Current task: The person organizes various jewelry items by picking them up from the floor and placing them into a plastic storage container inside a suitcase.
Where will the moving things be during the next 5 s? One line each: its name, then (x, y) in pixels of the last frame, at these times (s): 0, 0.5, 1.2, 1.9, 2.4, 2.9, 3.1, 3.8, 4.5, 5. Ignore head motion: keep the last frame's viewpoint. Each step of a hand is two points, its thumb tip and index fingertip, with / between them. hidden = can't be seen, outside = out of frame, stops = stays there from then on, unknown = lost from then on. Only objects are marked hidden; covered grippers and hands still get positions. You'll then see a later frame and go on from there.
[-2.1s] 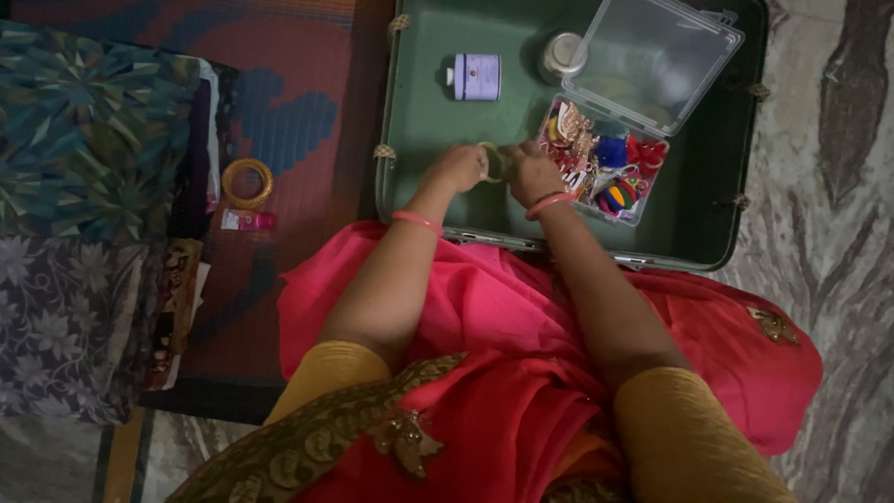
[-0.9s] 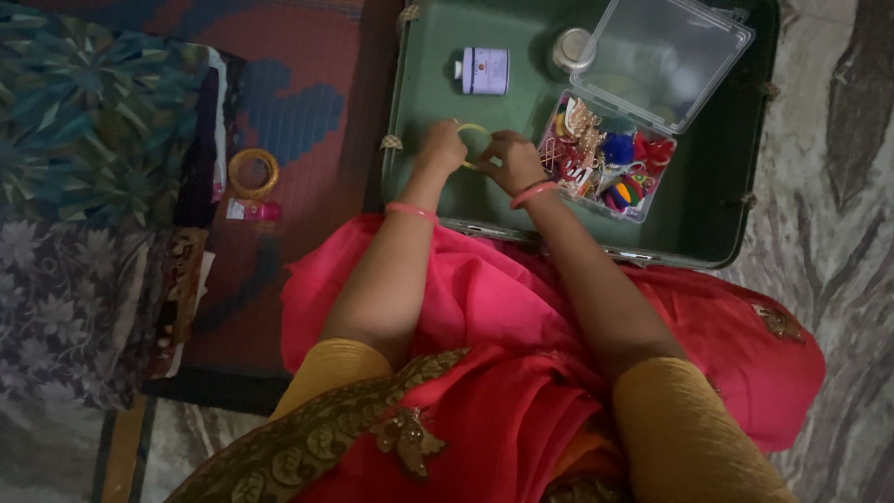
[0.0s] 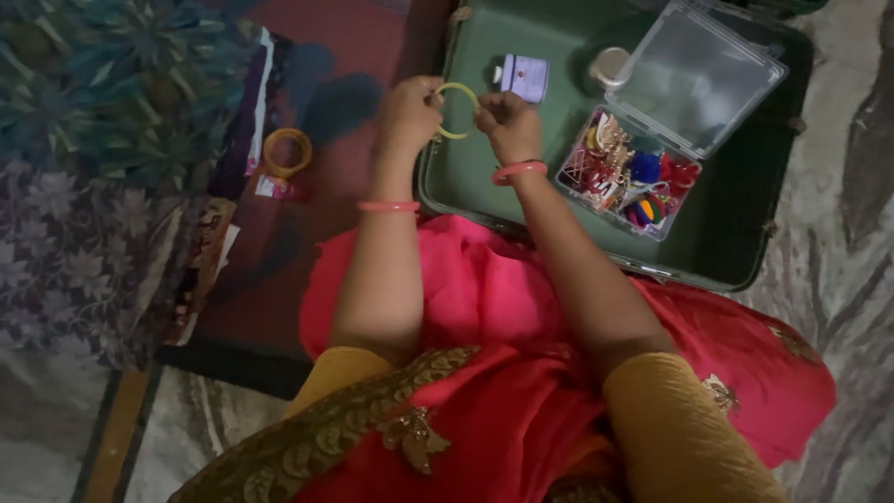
yellow-green bangle: (454, 110) (341, 127) (300, 135) (295, 112) (312, 123) stops
clear plastic jewelry box: (631, 170) (631, 170) (631, 170) (631, 170) (631, 170) (631, 170) (646, 176) (599, 171) (590, 156) (590, 156)
left hand: (440, 97)/(440, 85) (324, 121)/(323, 110) (275, 143)/(273, 134) (282, 128)/(275, 137) (362, 69)/(327, 59) (520, 131)/(510, 81) (554, 172)/(550, 126) (523, 186)/(531, 156) (486, 203)/(482, 195) (522, 181)/(512, 165)
right hand: (479, 111)/(483, 102) (366, 122)/(364, 104) (324, 140)/(322, 129) (320, 148)/(315, 117) (394, 90)/(392, 65) (522, 136)/(540, 93) (555, 173)/(579, 135) (545, 191)/(543, 187) (533, 236)/(516, 229) (559, 181)/(562, 172)

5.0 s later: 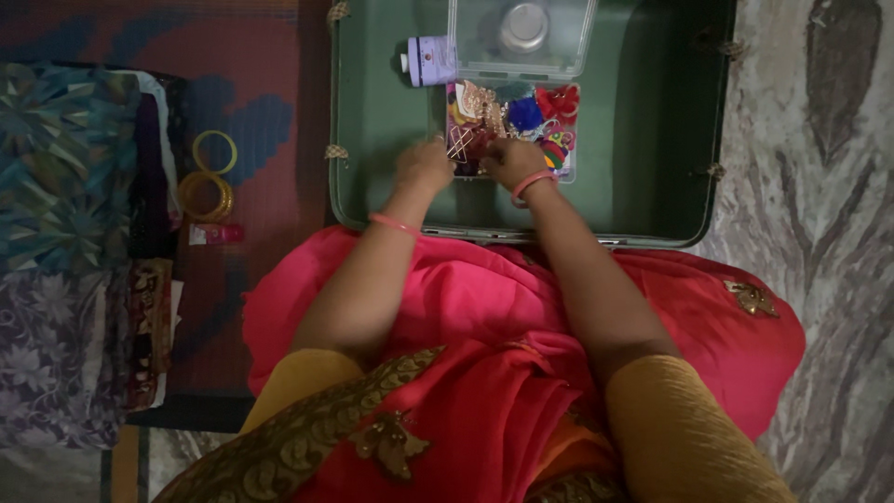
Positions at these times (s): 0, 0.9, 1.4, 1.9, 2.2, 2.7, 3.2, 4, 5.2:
red hair accessory: hidden hidden hidden hidden hidden (451, 142) (444, 129) (218, 143) (234, 184)
left hand: (450, 165)/(438, 151) (466, 159)/(460, 134) (466, 162)/(461, 151) (469, 172)/(461, 161) (467, 166)/(463, 160) (464, 146)/(459, 133) (442, 126)/(440, 117) (278, 144)/(282, 130) (255, 161)/(250, 166)
right hand: (486, 158)/(488, 148) (479, 162)/(465, 144) (480, 149)/(479, 143) (481, 165)/(477, 151) (482, 150)/(480, 142) (476, 163)/(475, 146) (477, 143)/(475, 133) (313, 151)/(309, 141) (297, 186)/(279, 178)

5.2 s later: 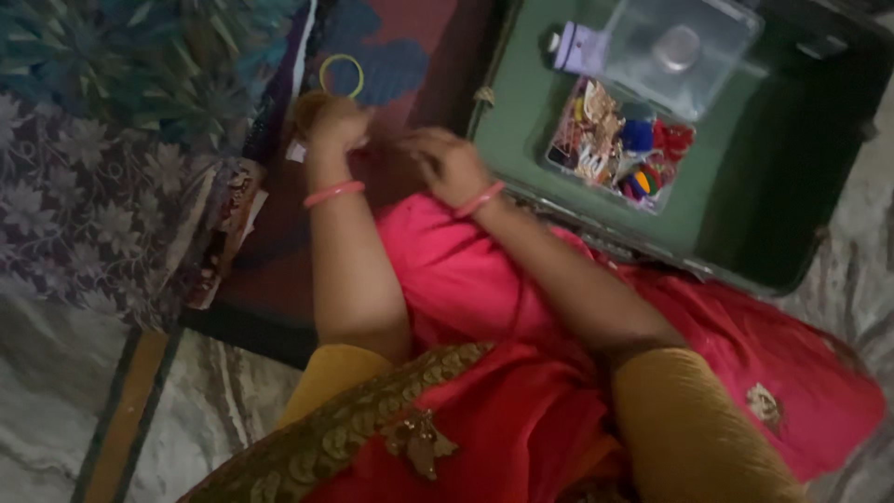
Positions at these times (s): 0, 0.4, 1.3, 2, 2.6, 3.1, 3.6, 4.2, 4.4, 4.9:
clear plastic jewelry box: (620, 142) (620, 142) (629, 149) (633, 165) (626, 188) (663, 194) stops
red hair accessory: (377, 142) (382, 178) stops
multicolored hair tie bundle: (641, 182) (641, 182) (641, 182) (641, 182) (660, 207) (613, 158) (603, 122) (578, 114) (528, 126) (408, 136)
green suitcase: (677, 129) (677, 129) (677, 129) (677, 129) (691, 136) (719, 131) (723, 139) stops
left hand: (367, 109)/(357, 111) (489, 108)/(470, 96) (578, 175)/(573, 161) (576, 199)/(577, 189) (608, 241)/(593, 225) (610, 169)/(604, 149) (578, 178)/(584, 150) (538, 82)/(535, 80) (509, 106)/(509, 100) (391, 131)/(389, 122)
right hand: (422, 157)/(408, 144) (536, 198)/(547, 176) (645, 183)/(661, 173) (651, 208)/(675, 197) (657, 220)/(672, 205) (627, 177)/(638, 172) (595, 154)/(597, 129) (601, 142)/(594, 124) (543, 134)/(544, 124) (429, 141)/(427, 124)

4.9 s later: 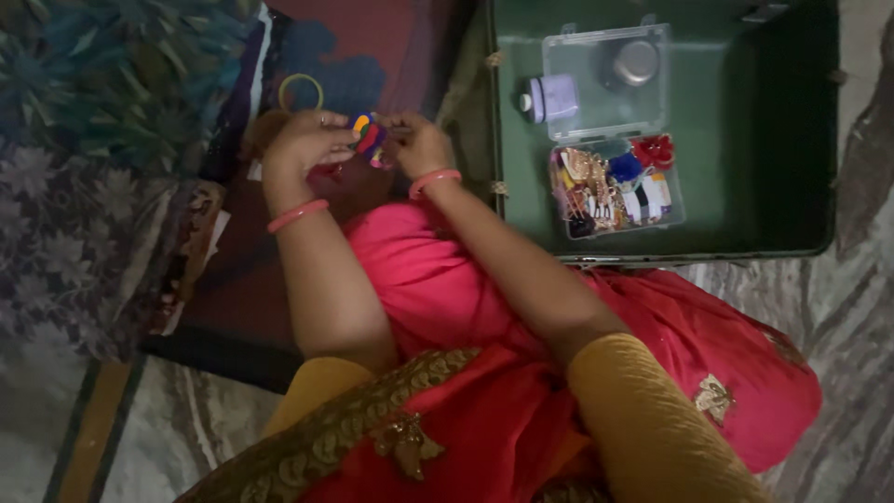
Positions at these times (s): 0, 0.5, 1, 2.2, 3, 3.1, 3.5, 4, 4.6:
multicolored hair tie bundle: (369, 138) (342, 143) (339, 139) (330, 140) stops
gold beaded hair clip: hidden hidden hidden (589, 170) (599, 157) (595, 152) (584, 124) (486, 92) (361, 117)
left hand: (351, 134)/(349, 125) (337, 139)/(339, 140) (326, 121)/(323, 128) (580, 177)/(587, 164) (594, 161)/(589, 153) (591, 154)/(586, 148) (573, 131)/(564, 127) (481, 102)/(469, 99) (362, 128)/(361, 128)
right hand: (389, 142)/(386, 125) (358, 139)/(356, 126) (346, 142)/(345, 125) (602, 168)/(605, 156) (605, 162)/(604, 154) (601, 159)/(601, 151) (584, 138)/(586, 128) (496, 106)/(495, 95) (374, 121)/(373, 115)

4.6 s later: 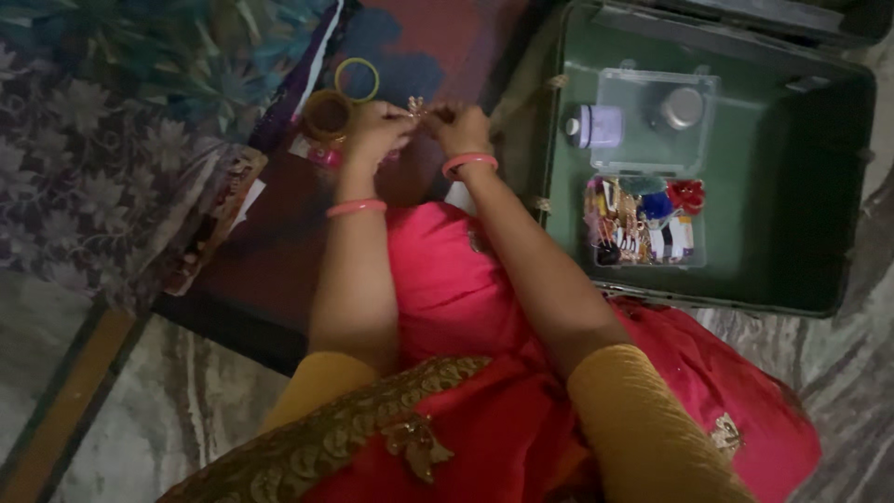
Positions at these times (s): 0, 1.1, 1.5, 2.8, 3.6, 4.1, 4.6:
gold beaded hair clip: (416, 109) (399, 126) (407, 135) stops
left hand: (412, 119)/(411, 119) (400, 120)/(385, 127) (394, 97)/(388, 109) (640, 184)/(642, 174) (612, 198)/(617, 176) (613, 192)/(611, 180) (621, 190)/(619, 179)
right hand: (427, 115)/(426, 109) (407, 130)/(403, 117) (434, 121)/(435, 108) (640, 193)/(647, 183) (630, 203)/(632, 204) (625, 198)/(628, 198) (628, 195)/(627, 201)

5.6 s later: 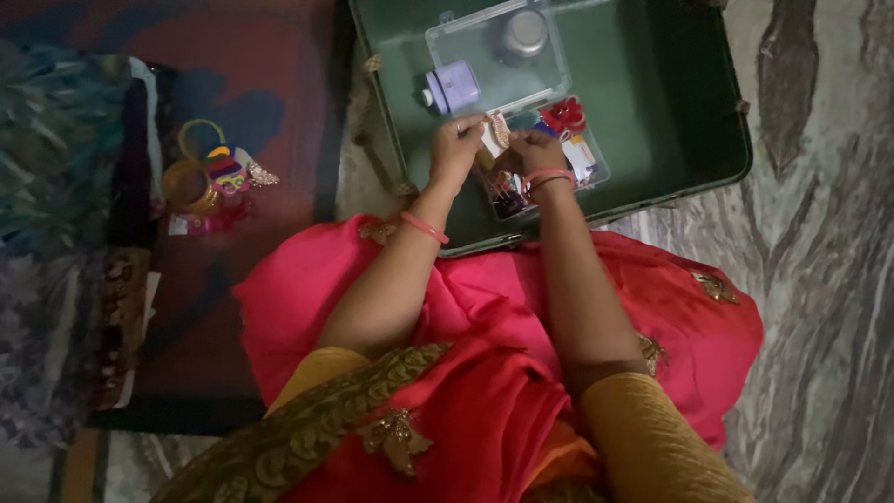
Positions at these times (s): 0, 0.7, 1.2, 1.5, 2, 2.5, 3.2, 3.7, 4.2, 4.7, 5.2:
white card with gold ornament: (494, 134) (420, 102) (312, 130) (280, 142) (274, 145) (271, 143) (267, 151) stops
left hand: (481, 127)/(484, 117) (397, 93)/(401, 84) (291, 126)/(293, 118) (265, 142)/(265, 139) (257, 140)/(257, 142) (257, 139)/(259, 142) (286, 81)/(289, 86) (456, 94)/(452, 66) (498, 161)/(509, 141) (502, 171)/(508, 158) (506, 146)/(505, 138)
right hand: (513, 135)/(509, 139) (445, 102)/(443, 97) (332, 126)/(328, 116) (298, 139)/(299, 129) (287, 149)/(295, 138) (290, 149)/(288, 139) (286, 97)/(286, 79) (453, 96)/(457, 80) (515, 146)/(520, 143) (514, 156)/(530, 158) (518, 142)/(521, 135)

